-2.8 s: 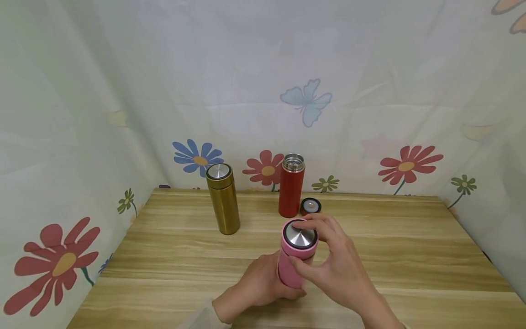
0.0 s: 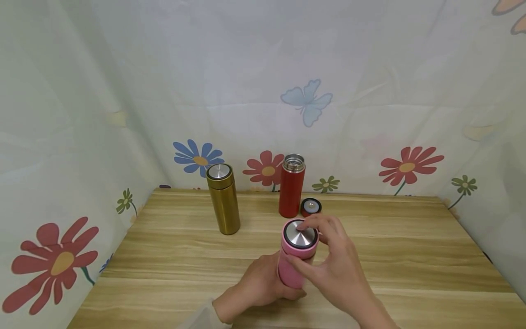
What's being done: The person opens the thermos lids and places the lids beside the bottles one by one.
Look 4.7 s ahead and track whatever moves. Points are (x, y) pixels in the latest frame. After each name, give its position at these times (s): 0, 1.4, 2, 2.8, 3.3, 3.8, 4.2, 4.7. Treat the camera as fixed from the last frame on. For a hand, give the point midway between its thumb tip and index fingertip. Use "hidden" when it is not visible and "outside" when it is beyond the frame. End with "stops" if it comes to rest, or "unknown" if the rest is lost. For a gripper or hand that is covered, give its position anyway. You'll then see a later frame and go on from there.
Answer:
pink thermos lid: (300, 239) (300, 240) (298, 239) (300, 240) (300, 239) (299, 237) (301, 234) (312, 230)
right hand: (287, 241) (284, 236) (281, 240) (283, 240) (286, 241) (287, 241) (289, 237) (299, 232)

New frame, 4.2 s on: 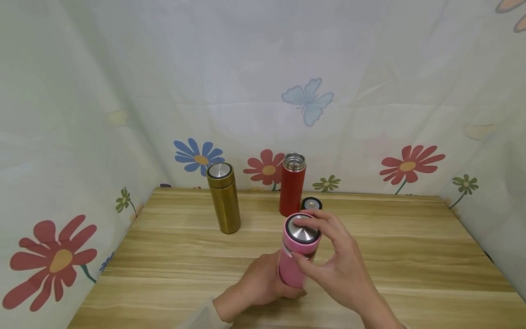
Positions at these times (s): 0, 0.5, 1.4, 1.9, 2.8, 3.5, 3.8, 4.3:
pink thermos lid: (302, 233) (313, 229) (329, 229) (335, 236) (327, 260) (324, 271) stops
right hand: (289, 236) (299, 230) (315, 222) (325, 229) (319, 256) (317, 267) stops

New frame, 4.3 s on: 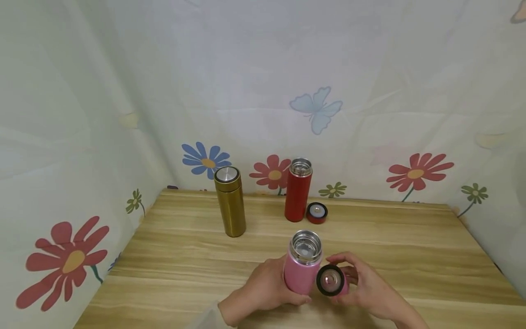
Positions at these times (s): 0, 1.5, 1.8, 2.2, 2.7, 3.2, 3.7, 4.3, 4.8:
pink thermos bottle: (302, 268) (301, 268) (301, 268) (301, 267) (300, 257) (300, 239) (299, 221) (299, 210) (298, 207)
pink thermos lid: (331, 281) (334, 287) (333, 288) (333, 289) (332, 278) (330, 256) (327, 242) (325, 235) (321, 232)
left hand: (300, 278) (299, 277) (299, 276) (298, 275) (297, 267) (296, 250) (295, 233) (294, 223) (293, 220)
right hand: (321, 275) (324, 285) (323, 286) (323, 286) (321, 275) (320, 253) (317, 239) (315, 232) (315, 231)

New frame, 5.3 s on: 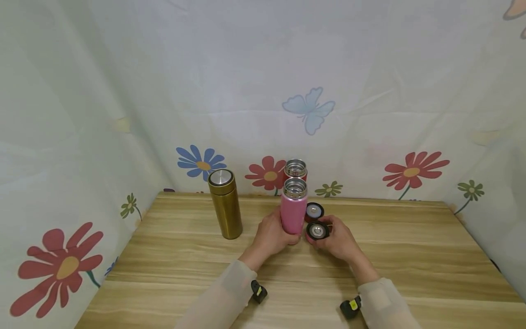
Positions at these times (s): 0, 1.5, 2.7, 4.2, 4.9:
left hand: (289, 222) (284, 227) (240, 242) (220, 210) (226, 207)
right hand: (310, 230) (314, 230) (290, 244) (241, 216) (233, 212)

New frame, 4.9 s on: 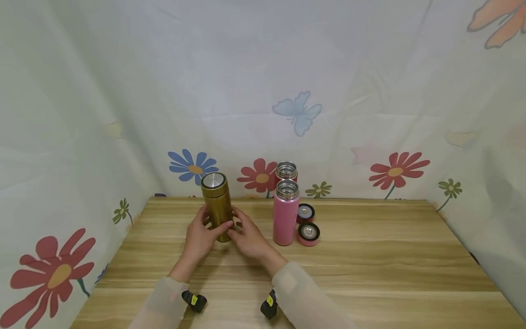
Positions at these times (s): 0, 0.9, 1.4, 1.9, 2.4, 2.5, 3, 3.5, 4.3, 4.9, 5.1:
gold thermos bottle: (219, 214) (222, 219) (227, 226) (238, 239) (254, 249) (257, 251) (271, 260) (279, 266) (280, 267) (281, 263) (281, 261)
gold thermos lid: (215, 185) (218, 189) (222, 194) (234, 205) (252, 215) (256, 218) (272, 228) (282, 236) stops
left hand: (219, 210) (222, 214) (227, 223) (237, 233) (254, 243) (258, 244) (272, 253) (280, 257) (283, 261) stops
right hand: (226, 214) (226, 218) (230, 226) (239, 238) (255, 248) (258, 250) (270, 258) (276, 263) (279, 267) (276, 243) (269, 234)

